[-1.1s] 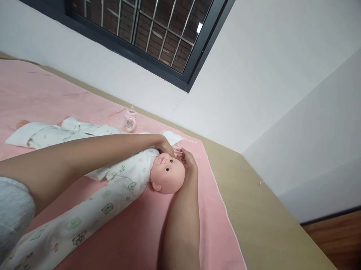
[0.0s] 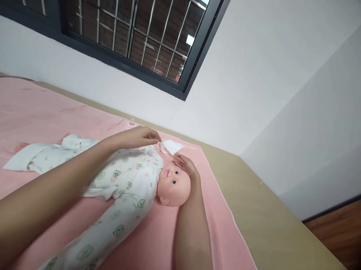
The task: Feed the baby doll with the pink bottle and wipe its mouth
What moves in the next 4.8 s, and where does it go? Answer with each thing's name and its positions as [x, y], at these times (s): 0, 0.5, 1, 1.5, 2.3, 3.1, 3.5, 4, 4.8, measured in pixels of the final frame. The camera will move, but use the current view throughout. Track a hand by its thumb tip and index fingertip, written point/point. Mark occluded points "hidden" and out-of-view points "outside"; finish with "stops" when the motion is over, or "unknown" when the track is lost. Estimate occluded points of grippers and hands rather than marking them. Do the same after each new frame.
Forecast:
white tissue: [173, 146] [173, 146] [163, 161] [152, 166] [157, 151] [164, 161] [163, 162] [162, 168] [168, 160]
left hand: [157, 142]/[160, 144] [150, 131]/[154, 134] [156, 144]/[167, 132] [148, 162]/[151, 161] [163, 141]/[163, 140] [156, 159]/[166, 165] [155, 158]/[164, 166] [156, 164]/[166, 174] [158, 157]/[170, 165]
right hand: [179, 154]/[176, 154] [182, 151]/[180, 149] [174, 136]/[176, 150] [155, 157]/[170, 154] [175, 136]/[179, 132] unknown

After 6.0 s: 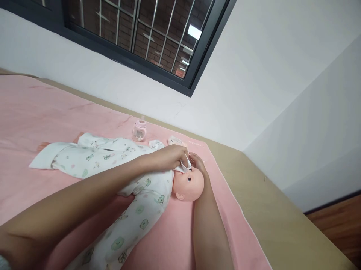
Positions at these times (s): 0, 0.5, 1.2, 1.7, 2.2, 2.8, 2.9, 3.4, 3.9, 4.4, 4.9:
white tissue: [184, 166] [182, 159] [180, 161] [178, 164] [180, 169] [186, 162] [186, 162] [184, 167] [179, 149] [175, 148] [192, 150]
left hand: [176, 160]/[186, 170] [174, 155]/[182, 162] [172, 157]/[180, 161] [170, 160]/[179, 165] [172, 163]/[181, 171] [178, 159]/[183, 165] [178, 159]/[183, 165] [174, 161]/[183, 170] [173, 149]/[180, 153] [170, 138]/[175, 140] [157, 121]/[159, 122]
right hand: [189, 154]/[190, 154] [190, 152]/[191, 153] [192, 151]/[188, 150] [189, 153]/[189, 155] [189, 153]/[190, 153] [189, 154]/[189, 153] [189, 154]/[189, 153] [189, 153]/[190, 153] [192, 148]/[193, 146] [175, 141]/[178, 140] [199, 144]/[198, 139]

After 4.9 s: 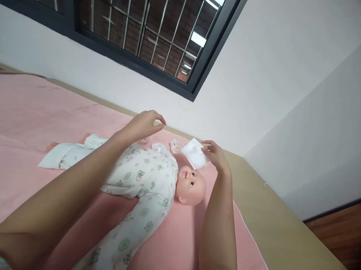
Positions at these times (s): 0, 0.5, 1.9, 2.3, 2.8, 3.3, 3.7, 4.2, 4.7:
white tissue: [195, 154] [188, 150] [183, 148] stops
pink baby bottle: [144, 140] [144, 140] [144, 140] [144, 140] [144, 133] [145, 133] [153, 128] [178, 136] [179, 138]
clear bottle cap: hidden [201, 165] [201, 165] [203, 165] [205, 165] [205, 166] [207, 165] [207, 132] [190, 128]
left hand: [162, 125]/[164, 126] [134, 117]/[133, 117] [136, 117]/[135, 118] [139, 123]/[136, 116] [144, 134]/[140, 120] [149, 134]/[148, 127] [155, 130]/[155, 123] [175, 146]/[182, 124] [180, 146]/[182, 123]
right hand: [202, 148]/[200, 144] [196, 148]/[193, 145] [207, 159]/[209, 156] unknown

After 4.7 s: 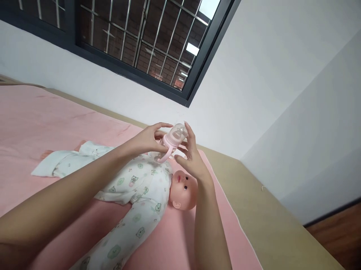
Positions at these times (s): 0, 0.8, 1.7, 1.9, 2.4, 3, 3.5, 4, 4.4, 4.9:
pink baby bottle: [170, 143] [203, 154] [202, 166] stops
clear bottle cap: [179, 133] [209, 146] [208, 160] stops
left hand: [171, 150]/[174, 128] [184, 208]/[199, 193] outside outside outside outside outside outside outside outside
right hand: [171, 152]/[184, 122] [199, 154]/[213, 142] [200, 167]/[210, 156] [200, 167]/[210, 156] [200, 167]/[210, 156] [200, 168]/[214, 156] [208, 169]/[213, 161] [203, 175]/[202, 173] [204, 173]/[203, 171] unknown

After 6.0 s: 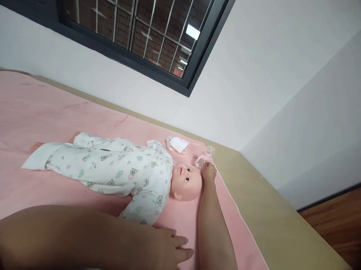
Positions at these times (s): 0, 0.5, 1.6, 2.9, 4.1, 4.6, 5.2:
pink baby bottle: [204, 158] [204, 158] [204, 158] [204, 158] [204, 155] [184, 139] [168, 135]
clear bottle cap: [210, 151] [210, 151] [210, 151] [210, 151] [212, 148] [199, 129] [180, 130]
left hand: outside outside outside outside [199, 259]/[194, 258] [175, 141]/[177, 121] [170, 149]/[174, 124]
right hand: [206, 164]/[206, 162] [206, 164]/[206, 162] [205, 166]/[205, 162] [205, 165]/[203, 163] [207, 147]/[214, 145] [195, 131]/[199, 123] [170, 134]/[179, 121]

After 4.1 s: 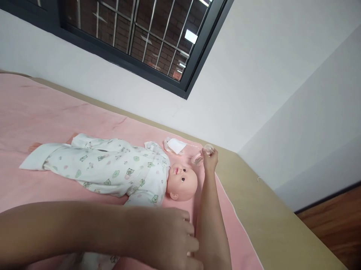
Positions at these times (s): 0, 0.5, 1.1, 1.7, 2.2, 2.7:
pink baby bottle: [201, 156] [179, 140] [164, 136] [160, 136] [161, 138] hidden
clear bottle cap: [209, 149] [194, 130] [176, 131] [175, 136] [175, 138] [206, 136]
left hand: [191, 256]/[188, 256] [170, 141]/[173, 123] [165, 149]/[170, 125] [156, 143]/[171, 135] [156, 144]/[170, 140] unknown
right hand: [204, 148]/[210, 147] [189, 132]/[194, 125] [164, 135]/[174, 122] [166, 135]/[174, 123] [169, 140]/[175, 126] [202, 135]/[208, 128]

